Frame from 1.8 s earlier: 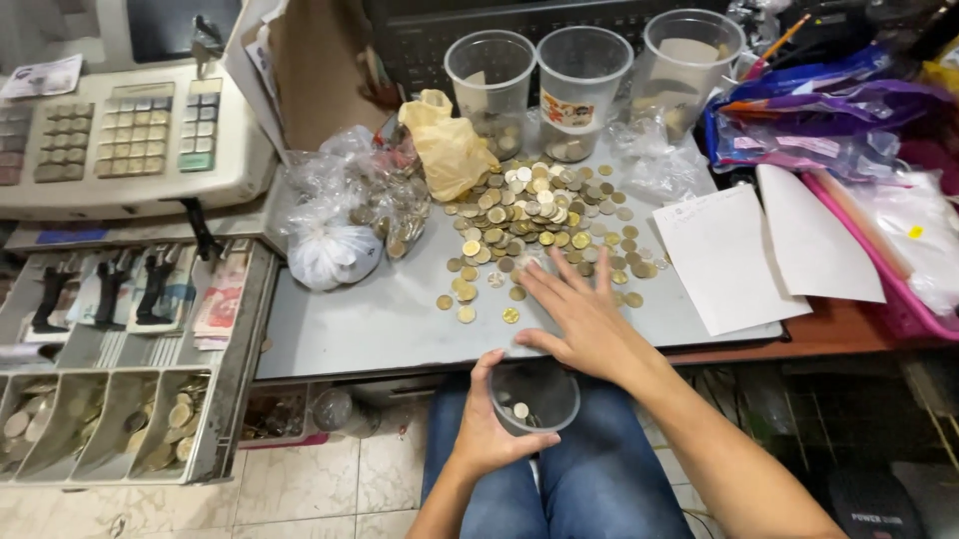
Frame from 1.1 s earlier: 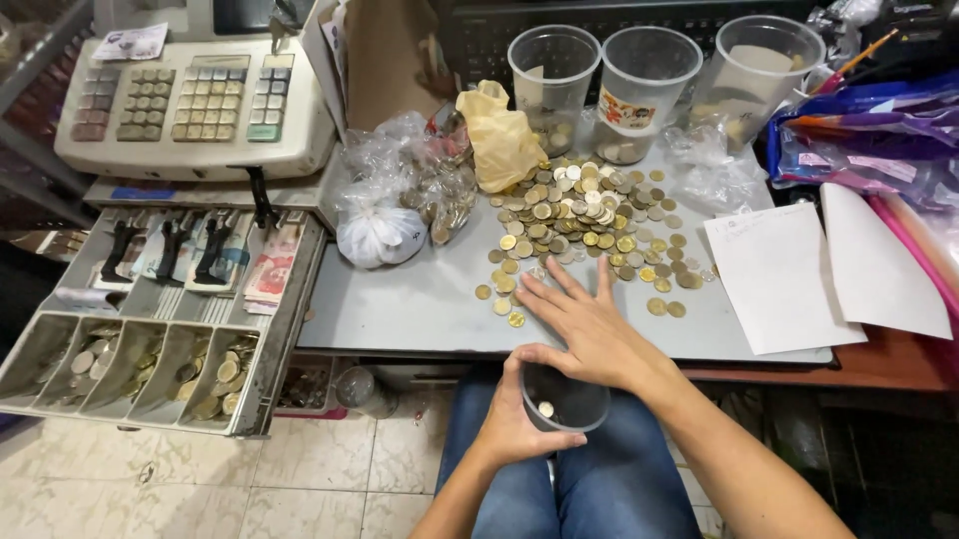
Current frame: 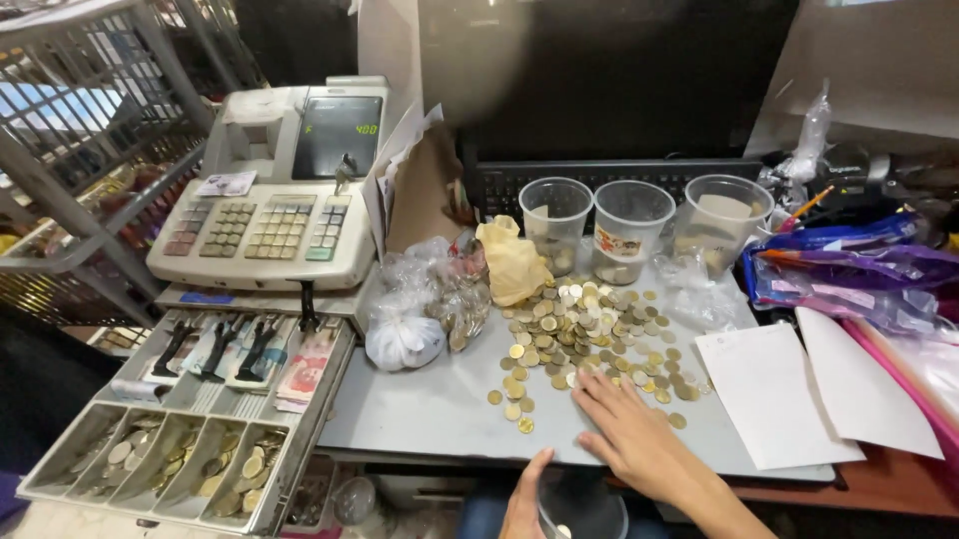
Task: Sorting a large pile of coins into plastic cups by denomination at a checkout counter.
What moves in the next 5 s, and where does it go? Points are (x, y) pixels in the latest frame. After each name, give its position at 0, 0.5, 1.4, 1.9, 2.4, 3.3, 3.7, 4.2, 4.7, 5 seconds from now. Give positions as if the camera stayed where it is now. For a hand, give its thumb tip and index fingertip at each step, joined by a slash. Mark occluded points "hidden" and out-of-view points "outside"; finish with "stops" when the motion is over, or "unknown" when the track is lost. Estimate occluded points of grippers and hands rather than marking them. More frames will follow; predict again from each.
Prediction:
left hand: (568, 515)/(549, 452) outside/(553, 459) outside/(554, 463) stops
right hand: (576, 438)/(570, 387) (628, 477)/(622, 434) (597, 509)/(585, 451) (578, 468)/(589, 405) (610, 520)/(605, 459) (590, 442)/(596, 384) (610, 510)/(598, 475) (596, 446)/(598, 404) (591, 463)/(586, 406) (591, 449)/(591, 390)

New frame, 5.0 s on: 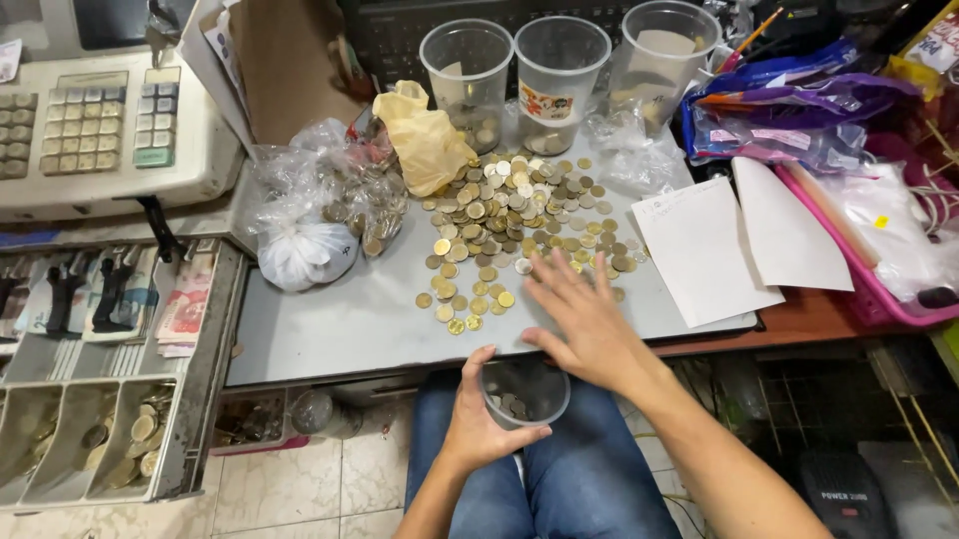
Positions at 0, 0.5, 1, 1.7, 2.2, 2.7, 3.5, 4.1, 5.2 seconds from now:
left hand: (546, 433)/(491, 350) (546, 432)/(491, 350) (533, 413)/(493, 354) (544, 433)/(489, 351) stops
right hand: (523, 336)/(519, 276) (515, 348)/(500, 308) (535, 389)/(531, 364) (525, 330)/(515, 270) (549, 349)/(547, 305) (542, 377)/(538, 343) (508, 363)/(494, 307) (533, 348)/(520, 306) (506, 318)/(504, 265)

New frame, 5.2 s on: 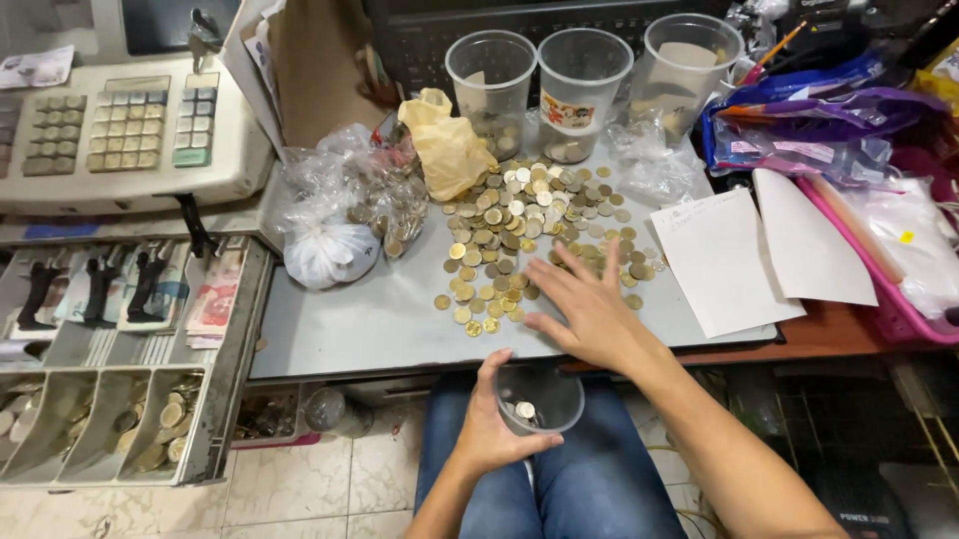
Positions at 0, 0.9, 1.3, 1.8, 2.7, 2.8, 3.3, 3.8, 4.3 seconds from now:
right hand: (525, 320)/(524, 267) (541, 368)/(538, 331) (548, 358)/(535, 357) (411, 330)/(415, 336) (516, 220)/(549, 172) (505, 237)/(528, 184) (525, 324)/(528, 256) (542, 289)/(567, 227) (494, 210)/(503, 169)

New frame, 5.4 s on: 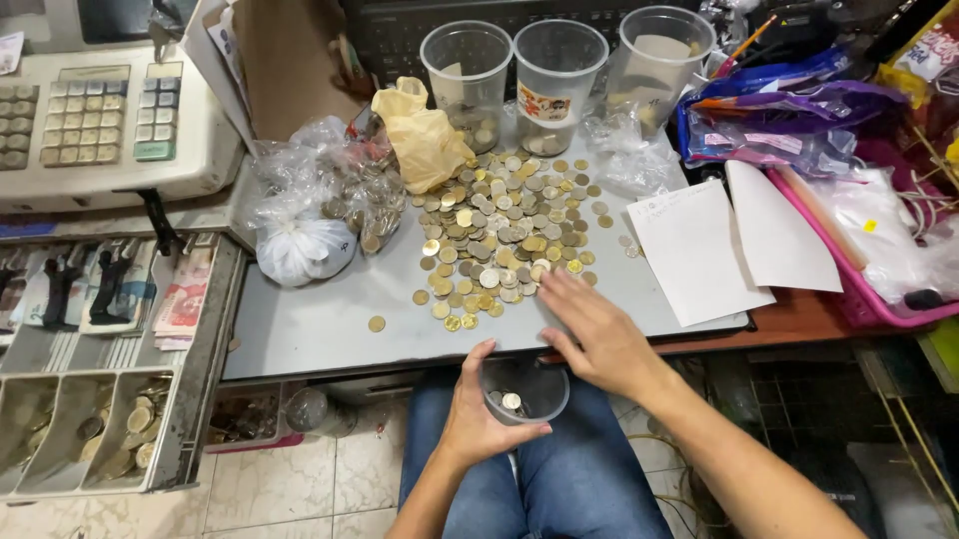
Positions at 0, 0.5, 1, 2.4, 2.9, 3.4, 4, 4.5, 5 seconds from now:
right hand: (541, 335)/(535, 287) (557, 326)/(555, 295) (538, 348)/(536, 300) (538, 351)/(537, 318) (542, 344)/(538, 323) (545, 337)/(539, 317) (533, 396)/(527, 355) (526, 372)/(534, 307) (521, 376)/(528, 304)

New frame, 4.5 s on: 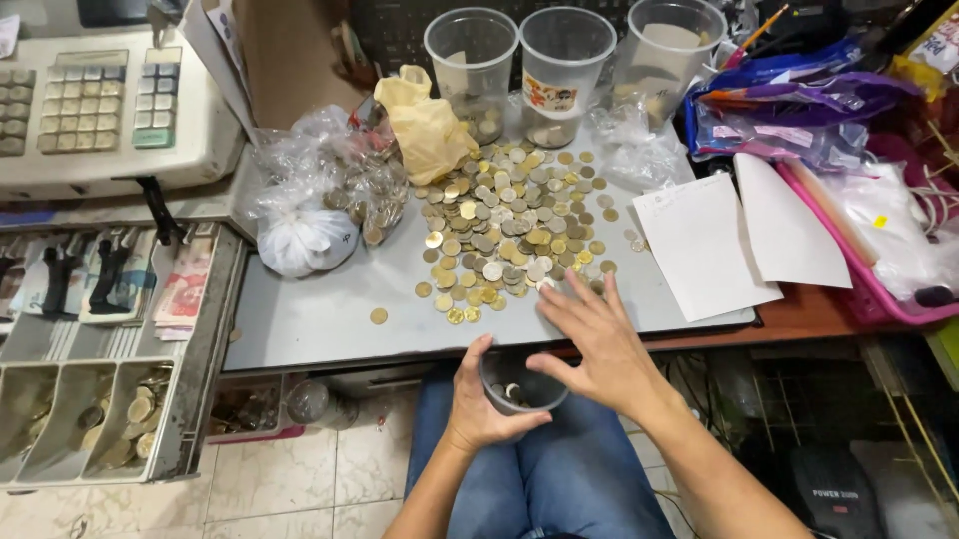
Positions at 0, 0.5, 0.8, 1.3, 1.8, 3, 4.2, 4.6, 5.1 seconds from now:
right hand: (528, 367)/(536, 302) (523, 371)/(531, 298) (522, 348)/(528, 275) (504, 352)/(508, 269) (524, 378)/(526, 316) (489, 356)/(489, 297) (528, 353)/(539, 299) (541, 384)/(540, 318) (526, 281)/(552, 225)

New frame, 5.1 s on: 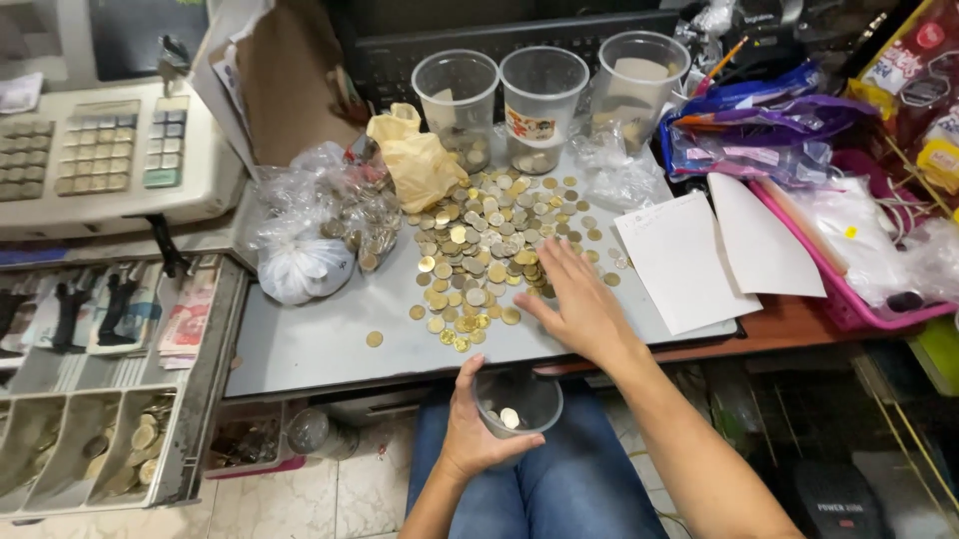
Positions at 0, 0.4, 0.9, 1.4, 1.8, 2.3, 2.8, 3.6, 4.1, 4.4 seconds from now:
right hand: (516, 301)/(539, 247) (526, 300)/(516, 279) (597, 315)/(556, 291) (558, 349)/(550, 327) (531, 330)/(535, 291) (553, 347)/(554, 305) (531, 374)/(535, 331) (482, 357)/(477, 292) (550, 369)/(560, 318) (510, 375)/(505, 328)

